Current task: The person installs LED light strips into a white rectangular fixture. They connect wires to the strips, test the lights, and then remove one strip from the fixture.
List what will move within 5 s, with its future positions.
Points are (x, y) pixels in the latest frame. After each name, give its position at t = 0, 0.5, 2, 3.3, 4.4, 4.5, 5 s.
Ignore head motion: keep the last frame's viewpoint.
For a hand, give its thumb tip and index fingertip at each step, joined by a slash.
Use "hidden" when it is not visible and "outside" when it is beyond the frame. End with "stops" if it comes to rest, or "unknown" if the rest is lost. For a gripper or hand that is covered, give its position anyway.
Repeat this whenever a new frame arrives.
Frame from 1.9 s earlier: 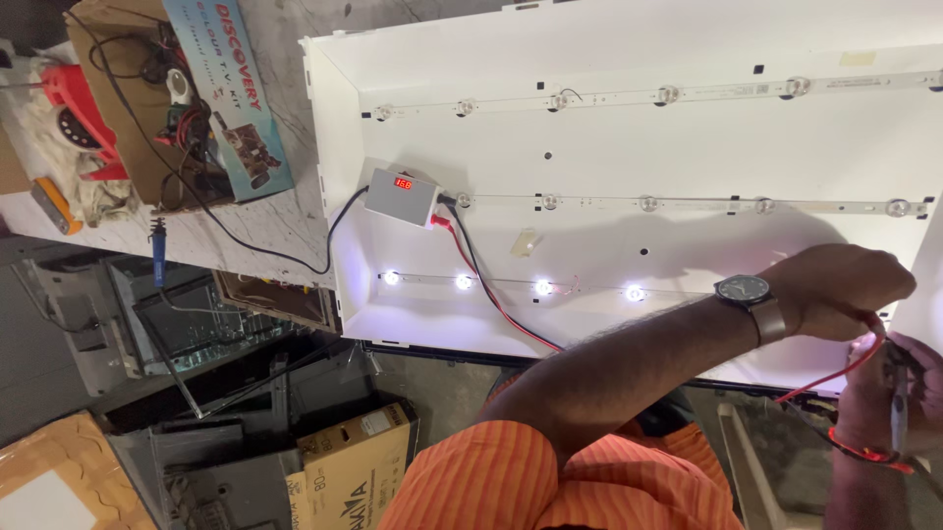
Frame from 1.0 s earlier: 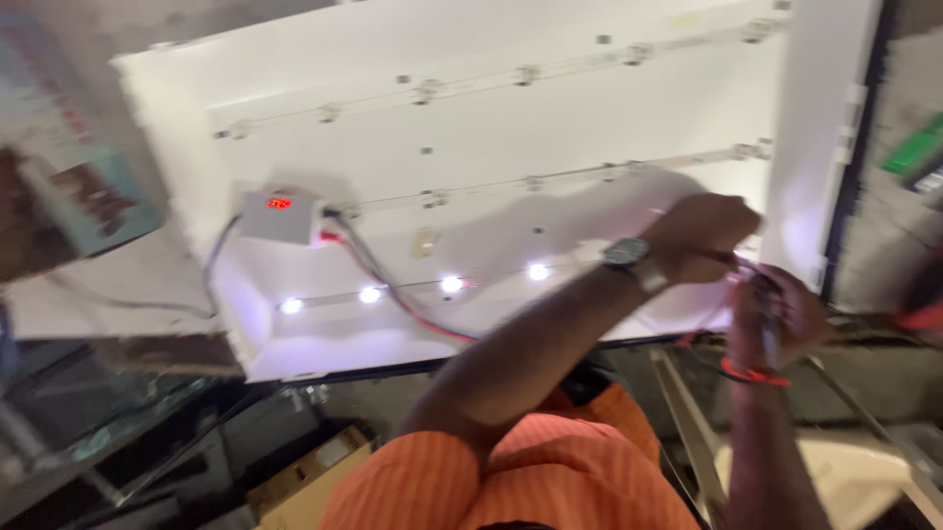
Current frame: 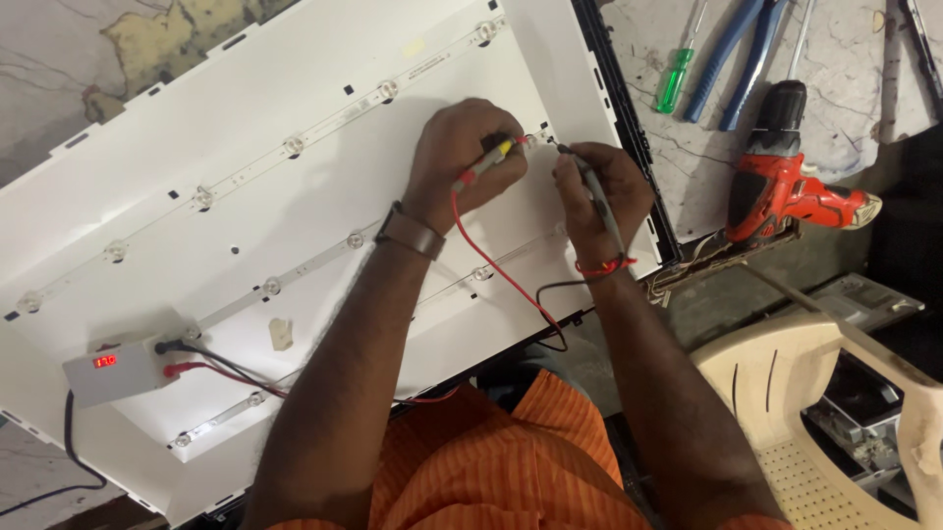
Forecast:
test probe with red lead: (488, 160) (492, 150) (496, 142) (511, 143) stops
test probe with black lead: (594, 191) (581, 196) (572, 206) (560, 203) stops
left hand: (518, 154)/(515, 143) (519, 150)/(514, 142) (516, 147)/(511, 138) (511, 146)/(498, 131) stops
right hand: (565, 159)/(573, 149) (553, 161)/(559, 154) (547, 166)/(552, 158) (525, 176)/(530, 172) stops

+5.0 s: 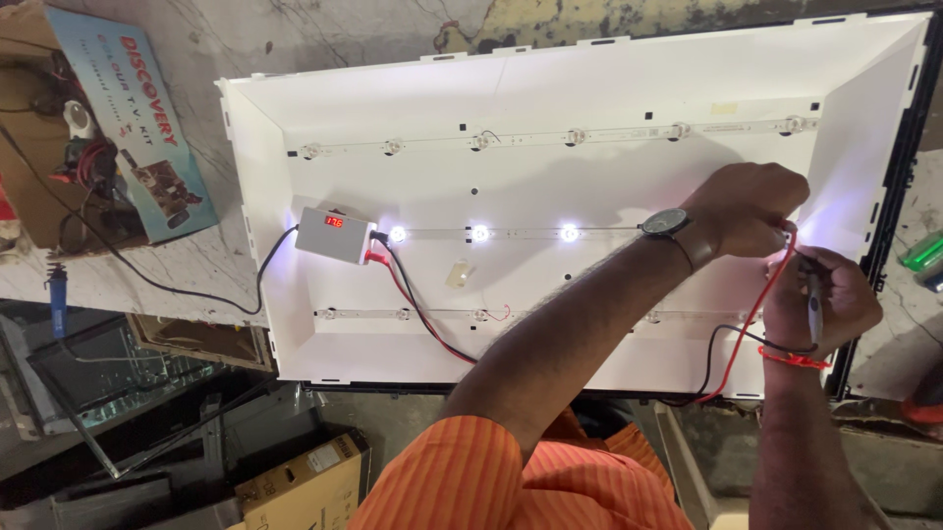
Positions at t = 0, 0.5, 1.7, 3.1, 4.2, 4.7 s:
test probe with red lead: (787, 228) (786, 228) (780, 142) (806, 122) (805, 139) (820, 111)
test probe with black lead: (813, 302) (815, 302) (866, 227) (846, 199) (820, 216) (832, 204)
left hand: (779, 230)/(777, 210) (778, 228)/(776, 212) (820, 137)/(828, 125) (846, 128)/(842, 121) (805, 135)/(794, 116) (810, 119)/(813, 94)
right hand: (790, 256)/(792, 258) (792, 251)/(794, 254) (860, 174)/(874, 172) (850, 156)/(862, 149) (819, 169)/(830, 163) (818, 152)/(814, 160)

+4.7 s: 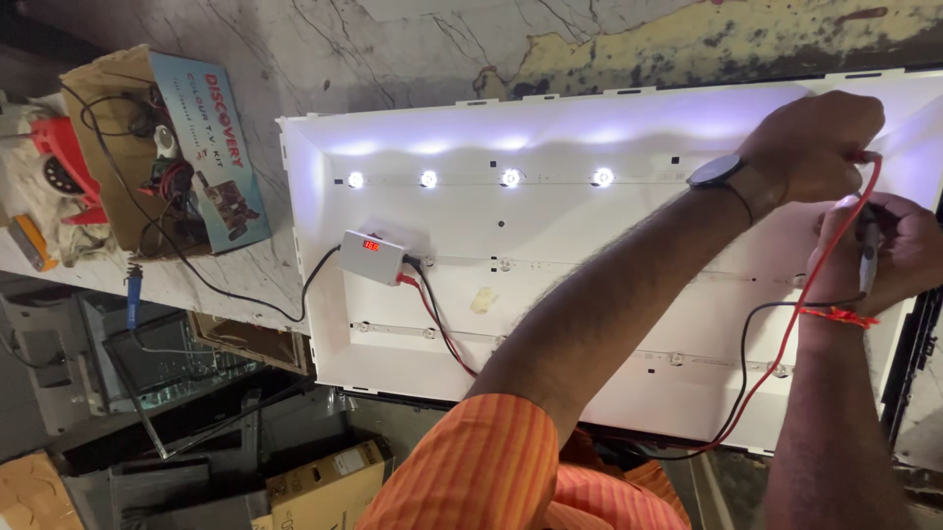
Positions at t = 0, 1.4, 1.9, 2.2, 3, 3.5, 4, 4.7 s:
test probe with red lead: (863, 156) (872, 157) (872, 158) (871, 156) (849, 192) (802, 285) (877, 281) (877, 277)
test probe with black lead: (868, 250) (876, 251) (874, 252) (876, 248) (910, 263) (907, 396) (925, 362) (915, 360)
left hand: (853, 163)/(855, 139) (857, 166)/(859, 142) (855, 165)/(859, 142) (855, 169)/(857, 144) (856, 188)/(855, 175) (843, 280)/(850, 271) (914, 289)/(913, 283) (913, 286)/(908, 282)
right hand: (852, 198)/(849, 205) (860, 204)/(853, 211) (860, 212)/(855, 209) (863, 211)/(857, 210) (893, 210)/(893, 207) (896, 347)/(911, 343) (920, 317)/(933, 313) (915, 315)/(930, 311)

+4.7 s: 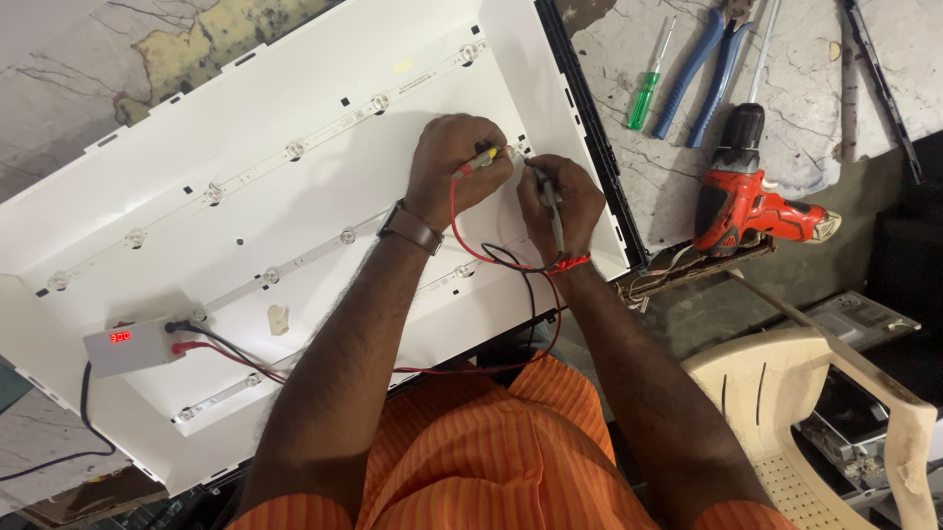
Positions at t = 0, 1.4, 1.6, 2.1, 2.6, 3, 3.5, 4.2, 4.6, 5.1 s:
test probe with red lead: (479, 160) (486, 140) (484, 139) (482, 141) (493, 153) (500, 162) (495, 136) (501, 127) (476, 163) (496, 251)
test probe with black lead: (550, 203) (549, 209) (549, 210) (548, 211) (540, 216) (536, 213) (535, 208) (537, 203) (563, 222) (584, 288)
left hand: (501, 154)/(500, 152) (504, 154)/(500, 145) (503, 153)/(500, 144) (504, 151)/(501, 144) (497, 158)/(483, 149) (496, 153)/(488, 140) (493, 152)/(487, 140) (501, 147)/(497, 133) (491, 168)/(482, 161) (522, 245)/(520, 239)
right hand: (530, 170)/(536, 162) (529, 174)/(536, 166) (528, 174)/(535, 166) (531, 175)/(537, 163) (520, 182)/(524, 169) (511, 183)/(514, 177) (508, 183)/(511, 177) (509, 179)/(516, 171) (534, 194)/(543, 184) (561, 260)/(567, 250)

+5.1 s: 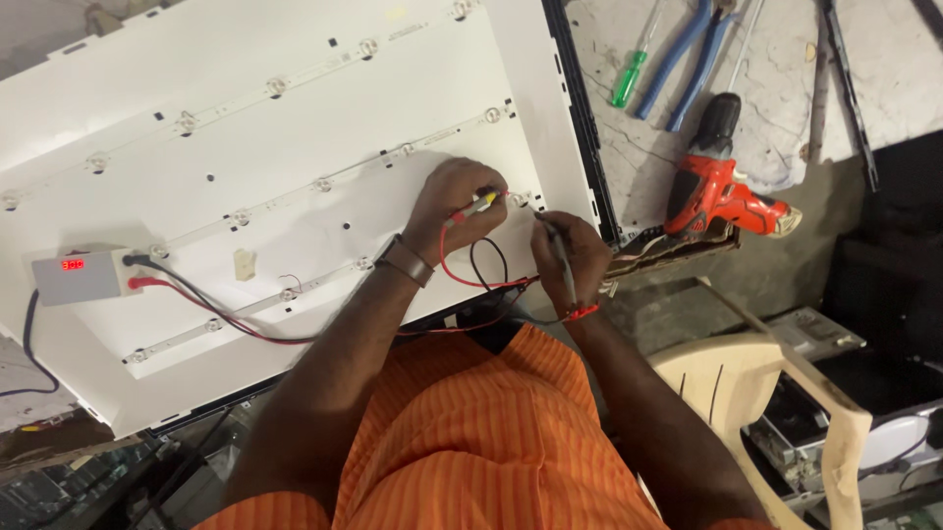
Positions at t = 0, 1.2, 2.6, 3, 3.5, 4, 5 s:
test probe with red lead: (474, 208) (487, 203) (503, 212) (503, 208) (511, 210) stops

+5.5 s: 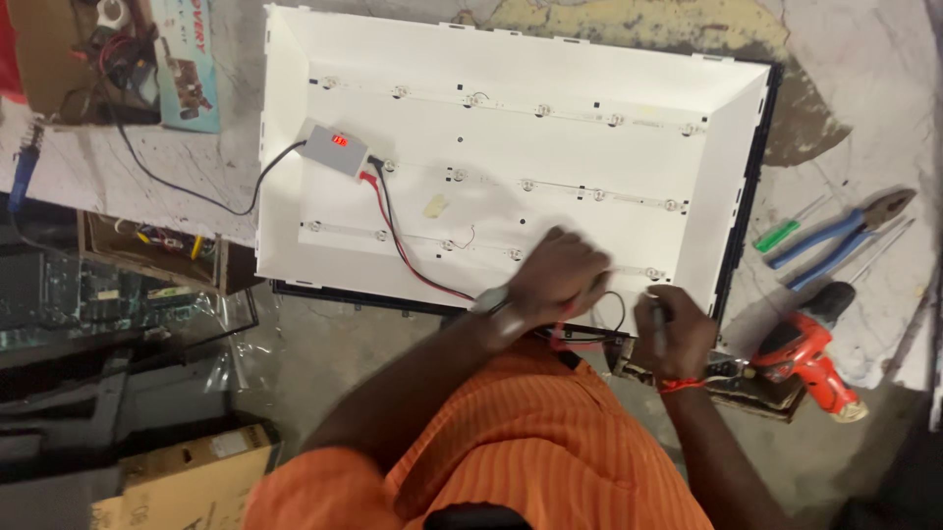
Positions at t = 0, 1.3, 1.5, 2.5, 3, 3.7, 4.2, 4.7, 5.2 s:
grey LED tester box with red display: (336, 150) (348, 133) (337, 155) (207, 176) stops
test probe with red lead: (578, 294) (19, 389) outside hidden hidden hidden hidden hidden hidden
test probe with black lead: (659, 324) (17, 401) outside hidden hidden hidden hidden hidden hidden
left hand: (602, 281)/(599, 274) (24, 365)/(32, 330) outside unknown
right hand: (644, 299)/(651, 293) (347, 169)/(361, 115) (331, 186)/(356, 150) (219, 229)/(200, 197) (476, 317)/(483, 302) (665, 219)/(677, 190) (664, 213)/(674, 198) stops

